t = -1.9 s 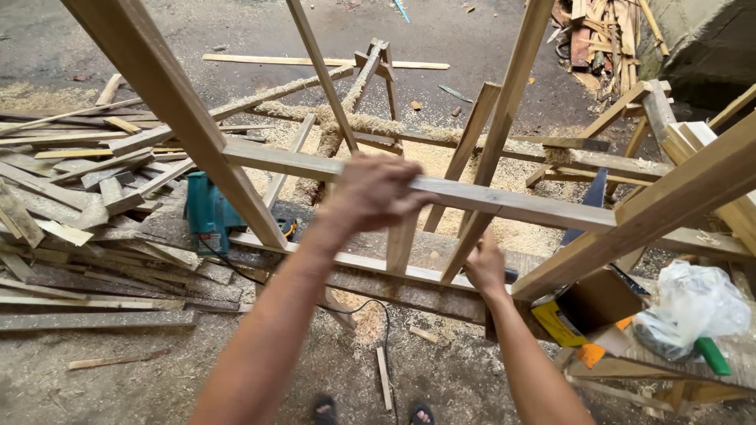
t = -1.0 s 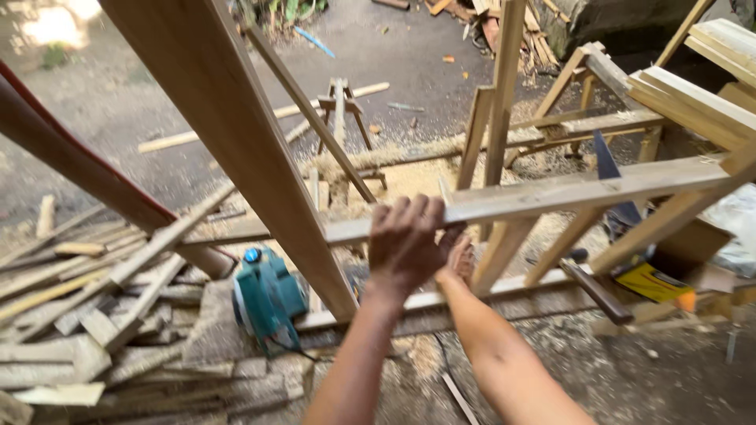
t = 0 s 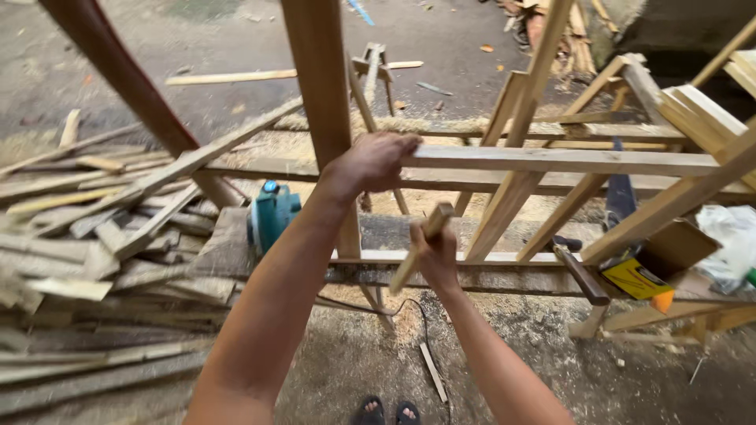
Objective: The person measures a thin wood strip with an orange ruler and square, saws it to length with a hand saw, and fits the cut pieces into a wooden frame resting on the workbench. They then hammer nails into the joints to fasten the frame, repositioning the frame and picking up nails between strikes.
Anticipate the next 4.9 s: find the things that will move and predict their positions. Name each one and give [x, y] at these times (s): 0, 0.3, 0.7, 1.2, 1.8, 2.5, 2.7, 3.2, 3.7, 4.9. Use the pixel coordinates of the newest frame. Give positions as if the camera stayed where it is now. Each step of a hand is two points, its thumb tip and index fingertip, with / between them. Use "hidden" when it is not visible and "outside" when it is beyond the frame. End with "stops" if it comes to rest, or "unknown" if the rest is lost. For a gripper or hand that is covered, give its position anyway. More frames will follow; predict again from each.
short wood strip: [421, 248] [413, 222] [407, 219] [407, 217] [414, 217] [408, 216] [407, 216] [406, 212] [405, 215] [418, 215]
left hand: [397, 166]/[418, 143] [396, 158]/[401, 159] [406, 177]/[410, 167] [405, 191]/[403, 170] [437, 172]/[405, 171] [418, 183]/[399, 166] [417, 179]/[400, 170] [423, 155]/[412, 156] [420, 186]/[402, 175] [436, 153]/[418, 131]
right hand: [412, 226]/[412, 236] [395, 204]/[406, 220] [388, 194]/[398, 204] [389, 191]/[398, 195] [398, 191]/[404, 205] [395, 188]/[400, 195] [393, 189]/[398, 198] [391, 189]/[397, 198] [392, 191]/[394, 200] [413, 178]/[411, 187]

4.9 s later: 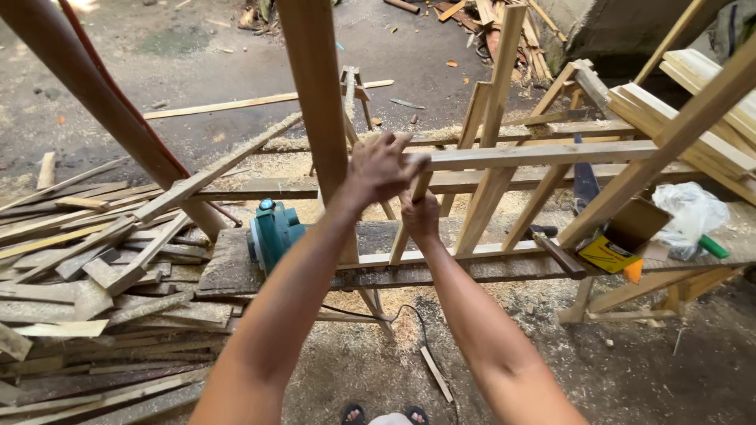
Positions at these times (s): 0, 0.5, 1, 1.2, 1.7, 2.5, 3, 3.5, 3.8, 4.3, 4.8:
claw hammer: [556, 253] [556, 253] [556, 253] [556, 253] [556, 253] [556, 253] [550, 251] [535, 298] [477, 268] [463, 245] [460, 241]
left hand: [422, 158]/[403, 141] [440, 185]/[437, 194] [442, 184]/[444, 183] [442, 184]/[443, 182] [437, 189]/[423, 184] [443, 199]/[442, 201] [436, 191]/[429, 202] [380, 167]/[382, 163] [401, 158]/[406, 151] [424, 195]/[407, 186] [421, 152]/[420, 160]
right hand: [402, 183]/[401, 192] [411, 215]/[417, 209] [446, 192]/[447, 182] [449, 193]/[449, 187] [442, 195]/[445, 186] [488, 208]/[485, 204] [544, 264]/[553, 262] [513, 309]/[510, 317] [477, 272]/[464, 270] [465, 239]/[447, 246] [461, 234]/[446, 243]

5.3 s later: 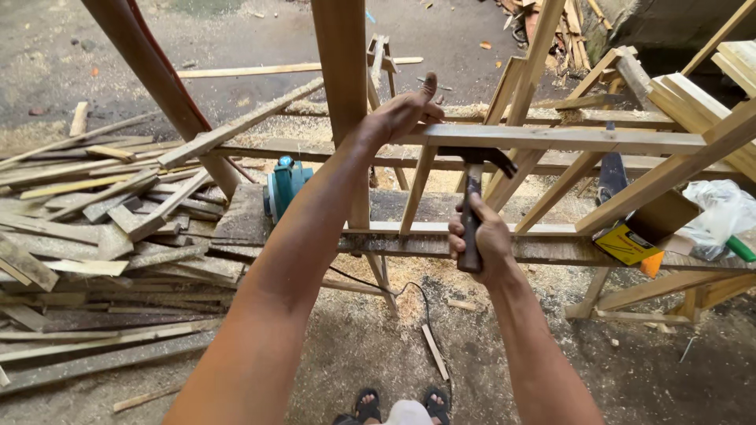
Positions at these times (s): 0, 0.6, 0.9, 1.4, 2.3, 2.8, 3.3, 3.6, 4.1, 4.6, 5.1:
claw hammer: [472, 203] [458, 202] [461, 199] [454, 202] [434, 217] [461, 207] [451, 200] [453, 207] [433, 287] [429, 248] [423, 258]
left hand: [435, 69]/[452, 114] [434, 65]/[452, 103] [442, 75]/[445, 110] [413, 134]/[420, 138] [416, 133]/[418, 136] [409, 140]/[409, 142] [411, 145]/[406, 140] [413, 140]/[410, 140] [423, 146]/[414, 134] [416, 144]/[410, 136] [417, 141]/[412, 133]
right hand: [476, 197]/[460, 205] [466, 193]/[454, 202] [464, 193]/[448, 202] [459, 197]/[446, 207] [431, 228]/[434, 211] [467, 198]/[450, 203] [455, 182]/[442, 194] [457, 195]/[444, 206] [431, 291]/[440, 291] [427, 257]/[435, 256] [425, 258]/[425, 256]

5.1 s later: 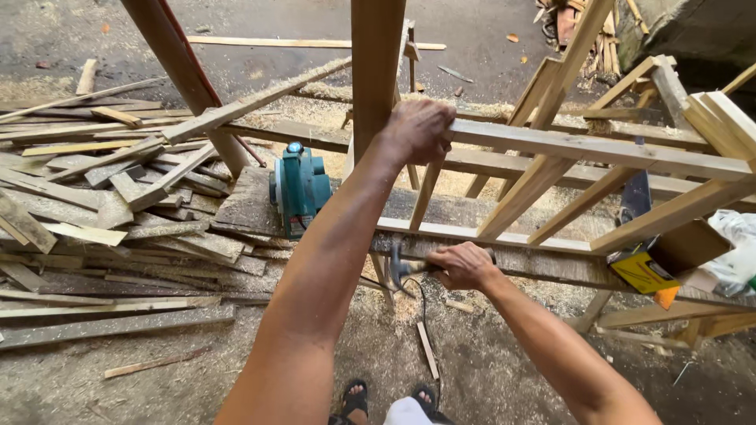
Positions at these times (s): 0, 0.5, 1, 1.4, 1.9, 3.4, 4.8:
claw hammer: [432, 264] [458, 263] [440, 255] [446, 269] [442, 258] [441, 255] [452, 247]
left hand: [440, 142]/[436, 133] [440, 138]/[440, 131] [440, 138]/[438, 130] [438, 136]/[437, 127] [439, 135]/[435, 126] [437, 135]/[434, 126] [458, 109]/[448, 114]
right hand: [433, 263]/[434, 261] [456, 251]/[449, 261] [444, 235]/[432, 248] [439, 264]/[445, 263] [442, 262]/[450, 263] [445, 234]/[432, 245] [451, 248]/[453, 256]

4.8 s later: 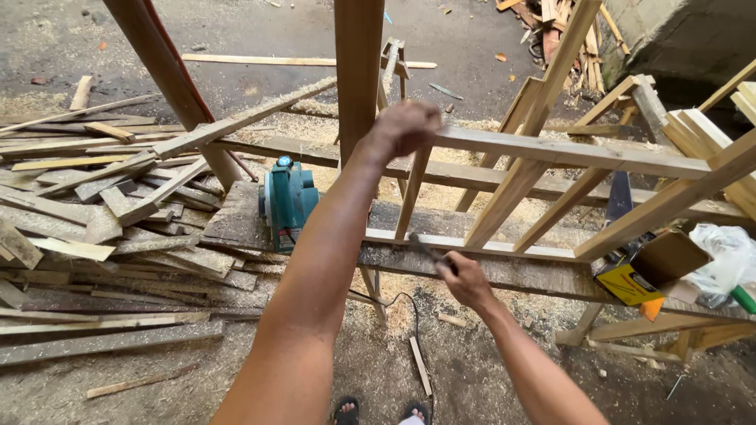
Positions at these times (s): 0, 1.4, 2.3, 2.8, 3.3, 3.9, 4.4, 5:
claw hammer: [439, 261] [500, 172] [484, 141] [518, 103] [602, 123] [483, 159] [488, 146] [535, 237]
left hand: [443, 127]/[433, 131] [433, 116]/[437, 115] [433, 125]/[437, 122] [425, 121]/[430, 109] [406, 125]/[407, 56] [411, 119]/[398, 46] [415, 120]/[408, 48] [460, 154]/[459, 111]
right hand: [439, 262]/[441, 270] [498, 157]/[489, 179] [478, 139]/[480, 129] [510, 107]/[503, 111] [530, 61]/[555, 22] [493, 137]/[497, 127] [486, 126]/[494, 128] [522, 231]/[525, 244]

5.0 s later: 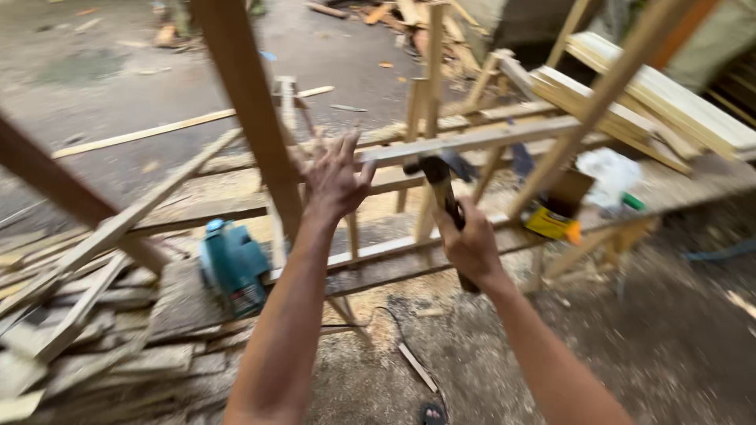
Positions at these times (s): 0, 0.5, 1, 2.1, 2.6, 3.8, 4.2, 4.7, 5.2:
wooden frame: [437, 152] [437, 152] [437, 152] [405, 160] [407, 161] [404, 142] [395, 110] [350, 195] [236, 356]
short wood strip: [352, 224] [352, 224] [352, 224] [352, 224] [352, 224] [353, 215] [386, 221] [457, 288] [426, 331]
claw hammer: [451, 213] [512, 257] [511, 261] [544, 258] [546, 252] [549, 254] [541, 244] stops
left hand: [369, 165]/[354, 130] [457, 177]/[458, 137] [420, 172]/[439, 137] [414, 197]/[395, 189] [420, 196]/[396, 187] [421, 178]/[406, 172] [449, 138]/[435, 148] [408, 184]/[400, 181] [271, 288]/[285, 269]
right hand: [440, 211]/[447, 221] [506, 261]/[510, 263] [499, 263]/[499, 253] [534, 260]/[533, 243] [542, 255]/[535, 242] [528, 251]/[527, 231] [515, 183]/[498, 182] [536, 148]/[517, 163] [406, 222]/[409, 223]

